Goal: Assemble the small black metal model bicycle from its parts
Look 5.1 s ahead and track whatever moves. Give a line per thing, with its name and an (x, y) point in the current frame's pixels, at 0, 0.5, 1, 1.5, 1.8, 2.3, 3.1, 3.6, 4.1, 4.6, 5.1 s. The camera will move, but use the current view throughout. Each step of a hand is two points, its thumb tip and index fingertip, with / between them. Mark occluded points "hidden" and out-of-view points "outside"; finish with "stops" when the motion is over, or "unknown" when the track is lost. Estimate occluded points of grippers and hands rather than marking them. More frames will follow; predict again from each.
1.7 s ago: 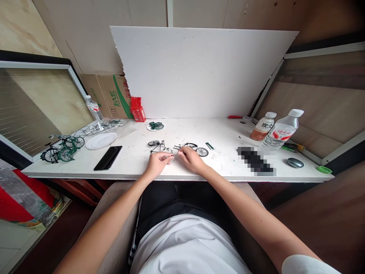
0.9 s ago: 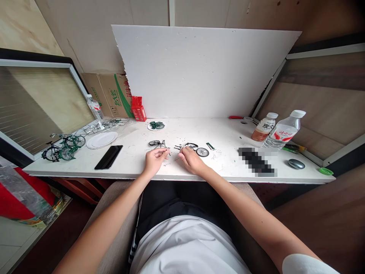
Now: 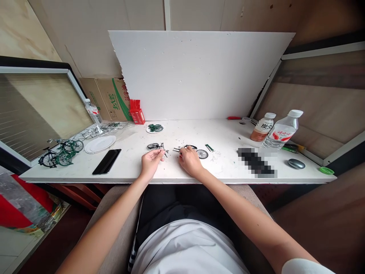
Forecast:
thin miniature screwdriver: hidden hidden hidden (163, 177) (163, 176) (171, 166) (182, 151) (179, 153) stops
right hand: (182, 157)/(180, 158) (166, 169)/(168, 170) (168, 167)/(168, 172) (167, 171)/(168, 174) (170, 169)/(168, 173) (169, 169)/(168, 170) (178, 150)/(185, 152) stops

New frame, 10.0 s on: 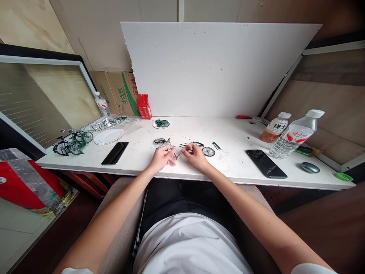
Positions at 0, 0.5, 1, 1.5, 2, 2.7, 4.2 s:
small black metal bicycle part: (174, 155) (174, 155) (174, 155) (166, 149) (167, 151) (171, 152) (176, 153)
thin miniature screwdriver: (184, 150) (184, 150) (182, 151) (181, 161) (181, 162) hidden hidden
left hand: (177, 149)/(176, 149) (178, 150)/(176, 150) (177, 149)/(175, 149) (165, 141)/(164, 144) (167, 142)/(165, 145) (175, 149)/(168, 145) (180, 153)/(177, 158)
right hand: (183, 150)/(190, 151) (183, 150)/(190, 152) (186, 146)/(191, 151) (174, 162)/(171, 160) (173, 164)/(173, 164) (180, 155)/(178, 155) (181, 150)/(180, 153)

